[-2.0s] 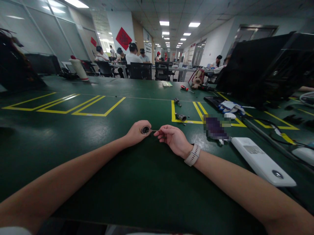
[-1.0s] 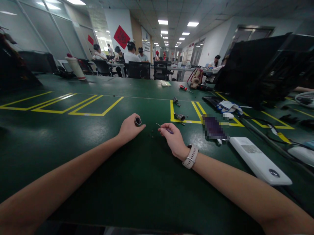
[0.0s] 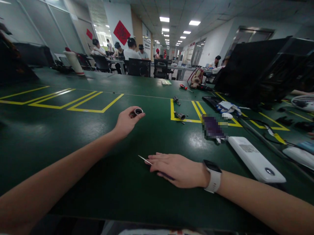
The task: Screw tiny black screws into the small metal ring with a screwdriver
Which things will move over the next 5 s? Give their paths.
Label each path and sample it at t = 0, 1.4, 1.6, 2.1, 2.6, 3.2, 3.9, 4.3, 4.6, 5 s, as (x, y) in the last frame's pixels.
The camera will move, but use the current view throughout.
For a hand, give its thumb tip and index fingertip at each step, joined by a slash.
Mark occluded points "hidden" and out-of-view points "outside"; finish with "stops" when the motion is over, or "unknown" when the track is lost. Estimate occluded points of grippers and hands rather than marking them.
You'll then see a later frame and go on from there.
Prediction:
cylindrical metal ring connector: (137, 112) (171, 143) (172, 145) (176, 151) (175, 152) (174, 154) (174, 153) (174, 153) (172, 146) (172, 146)
purple-handled screwdriver: (158, 170) (206, 157) (205, 169) (204, 183) (198, 184) (196, 184) (197, 187) (197, 185) (205, 154) (202, 154)
tiny black screw: hidden (187, 163) (185, 160) (179, 152) hidden hidden hidden hidden hidden hidden
left hand: (145, 115)/(142, 112) (174, 147)/(174, 137) (175, 149)/(175, 138) (180, 156)/(179, 145) (179, 154)/(179, 147) (177, 154)/(178, 149) (178, 152)/(178, 147) (178, 153)/(179, 148) (176, 147)/(176, 141) (175, 147)/(175, 139)
right hand: (161, 177)/(150, 176) (195, 149)/(200, 166) (195, 161)/(201, 174) (191, 178)/(191, 180) (185, 177)/(189, 180) (184, 176)/(187, 180) (183, 179)/(188, 182) (185, 178)/(188, 182) (198, 144)/(201, 159) (195, 146)/(197, 160)

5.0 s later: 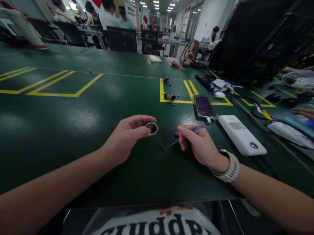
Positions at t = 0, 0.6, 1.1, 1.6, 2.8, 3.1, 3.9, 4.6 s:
purple-handled screwdriver: (187, 135) (198, 157) (183, 159) (179, 164) (187, 133) (186, 133) (185, 142) (183, 139)
tiny black screw: (164, 149) (162, 139) (158, 134) hidden hidden hidden hidden hidden
tiny black screw: (161, 147) (161, 147) (161, 147) (161, 147) (161, 147) (161, 147) (159, 146) (155, 145)
right hand: (179, 127)/(181, 142) (186, 152)/(185, 163) (170, 156)/(169, 160) (166, 160)/(166, 163) (180, 124)/(182, 139) (179, 125)/(181, 139) (174, 136)/(179, 153) (173, 134)/(173, 148)

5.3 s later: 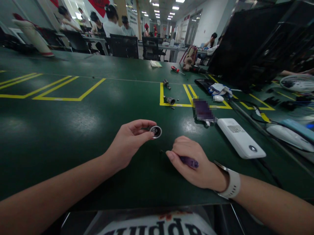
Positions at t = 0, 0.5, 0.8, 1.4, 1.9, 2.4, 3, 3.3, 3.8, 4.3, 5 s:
cylindrical metal ring connector: (156, 132) (158, 135) (159, 138) (158, 140) (158, 140) (159, 140) (157, 139) (145, 119) (133, 119) stops
purple-handled screwdriver: (181, 159) (187, 162) (185, 161) (185, 166) (183, 167) (184, 169) (182, 166) (181, 157) (169, 127) (153, 127) (153, 124)
tiny black screw: (161, 151) (159, 135) hidden hidden hidden hidden hidden hidden hidden hidden hidden
left hand: (158, 133)/(157, 125) (160, 136)/(160, 127) (161, 138)/(163, 130) (159, 138)/(163, 132) (160, 139)/(164, 132) (161, 140)/(165, 132) (159, 136)/(161, 131) (151, 127)/(151, 112) (144, 123)/(138, 118) (142, 122)/(135, 123) (140, 119)/(134, 122)
right hand: (169, 155)/(177, 167) (175, 161)/(174, 165) (172, 160)/(172, 163) (171, 162)/(171, 166) (170, 164)/(171, 167) (168, 165)/(171, 169) (170, 163)/(170, 167) (171, 157)/(169, 160) (160, 122)/(157, 133) (145, 126)/(145, 128) (146, 122)/(143, 124)

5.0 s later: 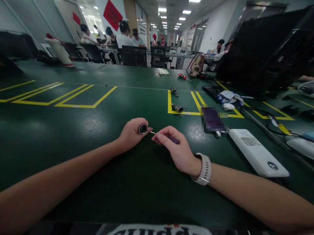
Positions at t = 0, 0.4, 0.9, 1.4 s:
right hand: (159, 135)/(156, 136) (163, 129)/(162, 132) (161, 133)/(160, 136) (161, 135)/(159, 138)

